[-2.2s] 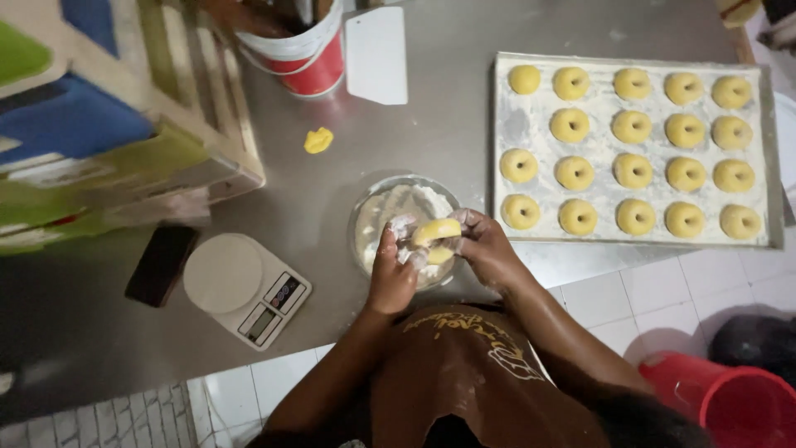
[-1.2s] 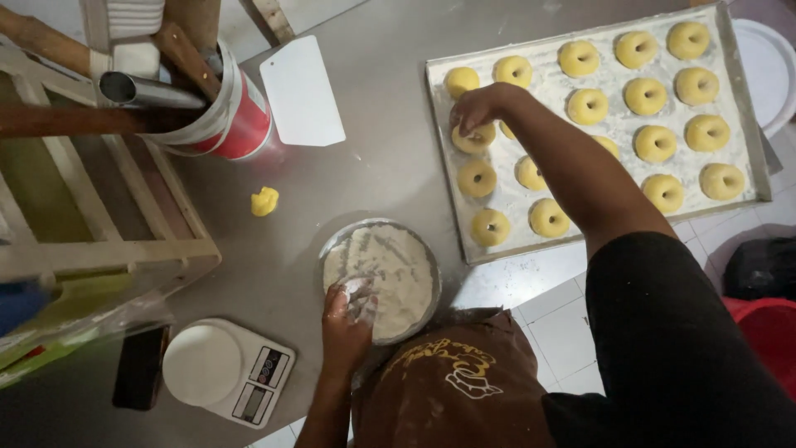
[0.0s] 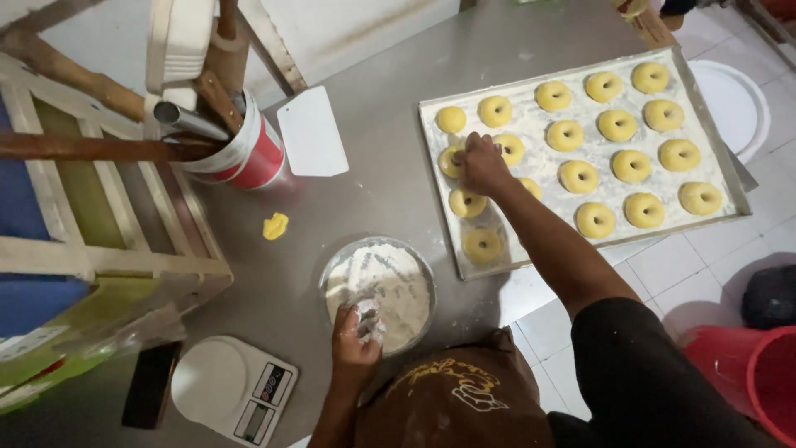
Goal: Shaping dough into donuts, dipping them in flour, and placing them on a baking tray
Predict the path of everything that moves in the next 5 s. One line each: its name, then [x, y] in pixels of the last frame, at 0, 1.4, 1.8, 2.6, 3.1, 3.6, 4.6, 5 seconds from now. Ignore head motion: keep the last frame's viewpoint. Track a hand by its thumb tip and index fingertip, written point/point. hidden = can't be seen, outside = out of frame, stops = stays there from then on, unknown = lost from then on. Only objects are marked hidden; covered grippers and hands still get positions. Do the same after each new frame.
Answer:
yellow dough piece: [450, 119] [450, 119] [450, 119] [450, 118] [436, 130] [369, 313] [352, 306] [364, 313]
left hand: [372, 331]/[371, 303] [367, 308]/[364, 294] [366, 308]/[367, 293] [370, 309]/[365, 295] [338, 335]/[333, 310] [331, 348]/[316, 336] [376, 311]/[342, 293] [347, 310]/[357, 290]
right hand: [469, 171]/[454, 160] [467, 124]/[460, 107] [462, 134]/[457, 113] [450, 137]/[458, 124] [444, 123]/[435, 121] [388, 321]/[383, 299] [377, 343]/[361, 320] [385, 334]/[375, 309]

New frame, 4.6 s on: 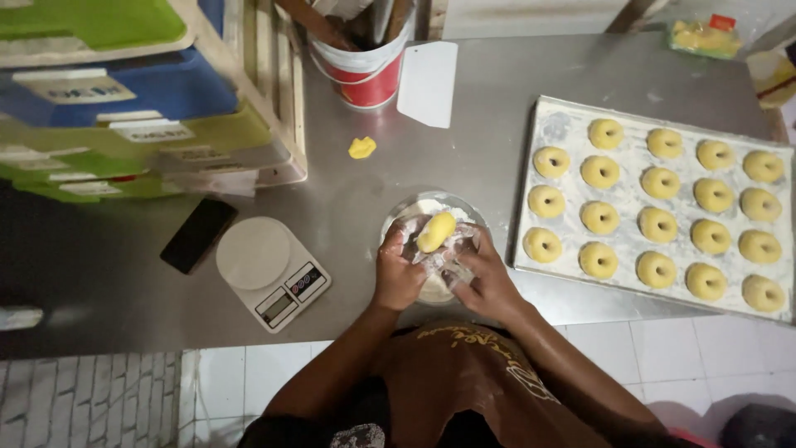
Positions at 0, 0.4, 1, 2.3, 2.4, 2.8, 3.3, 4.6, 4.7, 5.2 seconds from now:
yellow dough piece: [435, 231] [445, 241] [450, 242] [451, 249] [452, 253] [444, 249] [447, 254] [443, 259] stops
left hand: [447, 249]/[424, 219] [428, 234]/[440, 222] [458, 265]/[454, 236] [429, 260]/[437, 234] [432, 261]/[438, 238] [428, 258]/[437, 238] [426, 258]/[433, 236] [426, 260]/[430, 243] [427, 264]/[431, 248] [422, 267]/[431, 254]
right hand: [444, 273]/[440, 246] [453, 268]/[455, 243] [469, 259]/[465, 247] [456, 266]/[457, 244] [453, 265]/[456, 243] [453, 269]/[448, 235] [449, 270]/[447, 244] [441, 276]/[450, 253] stops

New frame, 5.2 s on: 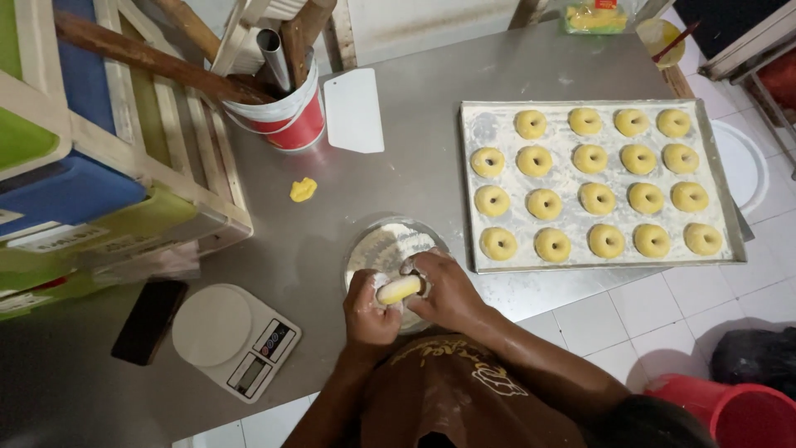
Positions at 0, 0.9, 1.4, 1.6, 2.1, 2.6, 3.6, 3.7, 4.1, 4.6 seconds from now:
yellow dough piece: [399, 290] [397, 290] [396, 292] [399, 288] [401, 290] [405, 287] [513, 157] [506, 136] [495, 122] [492, 125]
left hand: [381, 298]/[386, 283] [380, 294]/[381, 278] [379, 299]/[384, 280] [388, 296]/[387, 277] [389, 294]/[384, 276] [384, 293]/[377, 267] [506, 138]/[493, 133] [511, 108]/[491, 112] [490, 88]/[484, 101] [477, 106]/[478, 105]
right hand: [403, 300]/[408, 278] [403, 311]/[404, 282] [407, 311]/[407, 287] [409, 304]/[405, 277] [408, 306]/[404, 278] [408, 280]/[404, 269] [524, 149]/[512, 142] [519, 127]/[506, 123] [506, 108]/[487, 107] [506, 104]/[487, 102]

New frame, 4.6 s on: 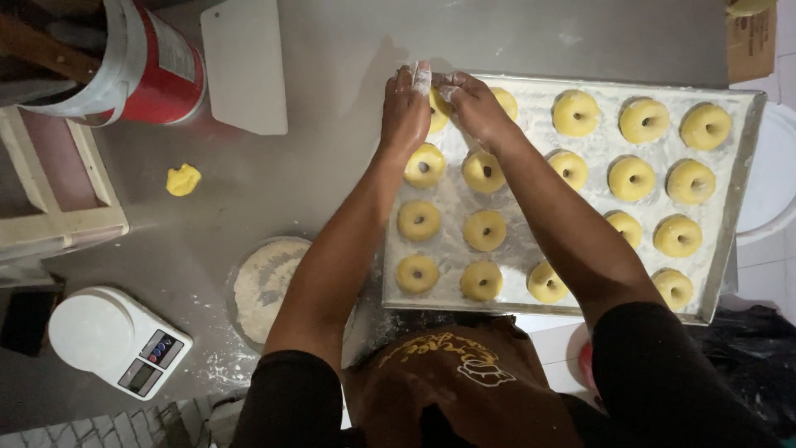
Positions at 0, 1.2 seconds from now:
left hand: [419, 78]/[427, 70] [383, 100]/[377, 92]
right hand: [450, 93]/[431, 78] [469, 133]/[463, 94]

